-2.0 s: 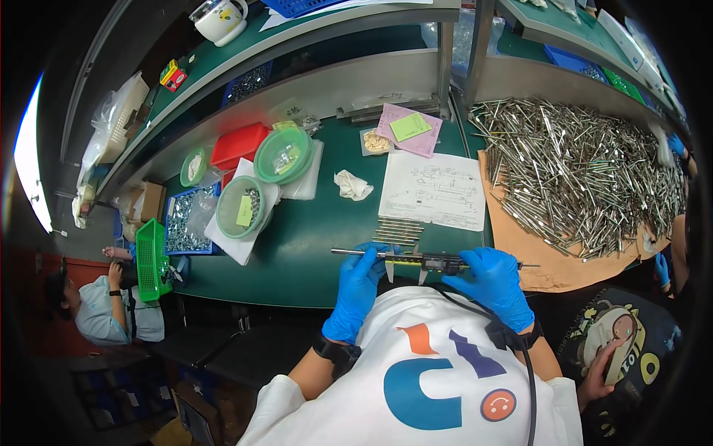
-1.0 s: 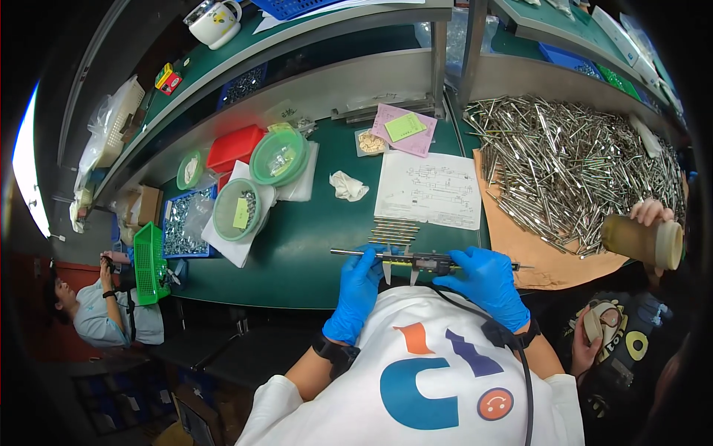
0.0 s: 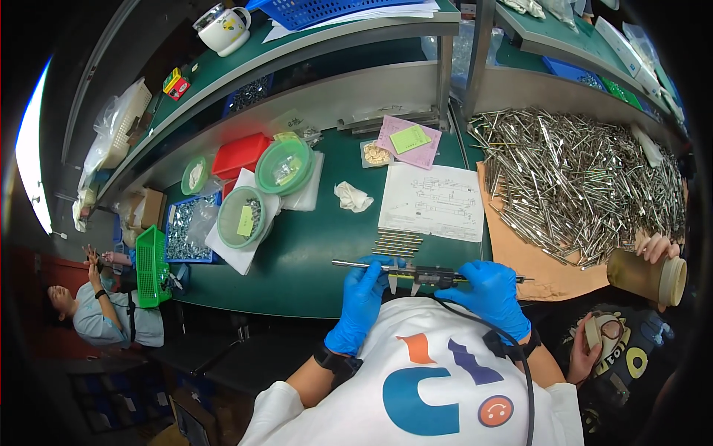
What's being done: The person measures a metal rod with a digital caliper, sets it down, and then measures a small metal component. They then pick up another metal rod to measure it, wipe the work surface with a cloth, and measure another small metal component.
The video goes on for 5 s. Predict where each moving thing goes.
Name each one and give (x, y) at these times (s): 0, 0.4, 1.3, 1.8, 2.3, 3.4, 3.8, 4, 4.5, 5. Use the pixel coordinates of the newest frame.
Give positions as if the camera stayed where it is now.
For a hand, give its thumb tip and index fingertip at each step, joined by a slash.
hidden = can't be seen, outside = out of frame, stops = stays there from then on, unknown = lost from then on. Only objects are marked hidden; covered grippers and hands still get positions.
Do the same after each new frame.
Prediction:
metal rod: (370, 265) (372, 265) (370, 265) (370, 265) (371, 265) (373, 266) (374, 267) (369, 269) (378, 261) (383, 295)
left hand: (374, 261)/(386, 260) (375, 261)/(387, 258) (370, 261)/(383, 256) (370, 259)/(383, 256) (371, 261)/(383, 258) (374, 262)/(386, 258) (375, 262)/(387, 260) (371, 262)/(381, 257) (379, 268)/(388, 263) (392, 279)/(398, 274)
right hand: (442, 294)/(463, 277) (442, 292)/(464, 277) (443, 289)/(458, 273) (445, 289)/(455, 268) (442, 293)/(456, 271) (439, 295)/(461, 275) (439, 295)/(461, 275) (440, 294)/(461, 276) (449, 279)/(466, 268) (441, 290)/(453, 267)

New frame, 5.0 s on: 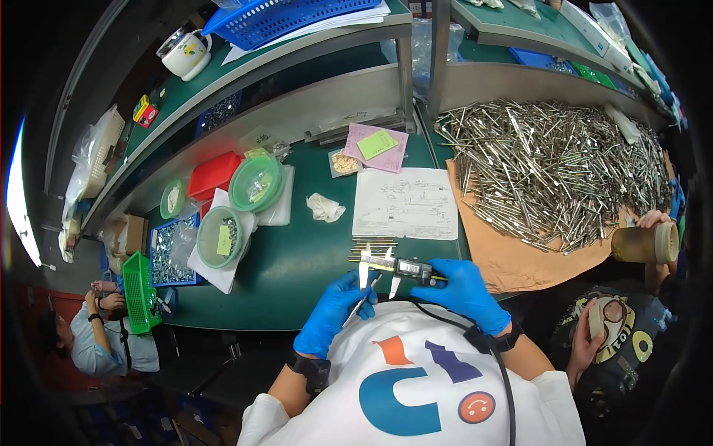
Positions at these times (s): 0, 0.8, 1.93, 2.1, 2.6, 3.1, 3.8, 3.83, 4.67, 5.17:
digital caliper: (417, 271) (432, 277) (420, 274) (420, 271) (422, 270) (420, 274) stops
metal rod: (361, 302) (387, 308) (361, 268) (358, 263) (342, 262) (345, 263) hidden hidden (351, 269) (353, 271)
left hand: (368, 285)/(375, 280) (401, 289)/(410, 289) (383, 269)/(390, 256) (359, 261)/(366, 249) (343, 262)/(348, 250) (352, 266)/(355, 256) unknown
right hand: (417, 292)/(427, 269) (420, 293)/(419, 284) (422, 285)/(425, 265) (425, 287)/(429, 259) (427, 286)/(434, 255) (425, 290)/(443, 274) (420, 293)/(437, 276) stops

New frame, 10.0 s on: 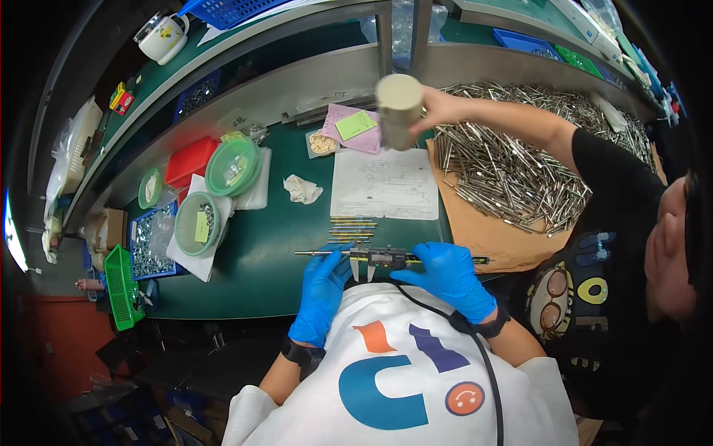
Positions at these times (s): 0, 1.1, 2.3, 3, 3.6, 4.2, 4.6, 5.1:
metal rod: (331, 253) hidden (314, 257) (323, 257) (323, 267) (318, 272) (321, 270) (339, 264)
right hand: (399, 276)/(418, 256) (396, 277)/(420, 262) (399, 276)/(418, 258) (401, 270)/(416, 257) (402, 270)/(417, 258) (402, 271)/(417, 260) (403, 270)/(412, 248) (397, 274)/(399, 246)

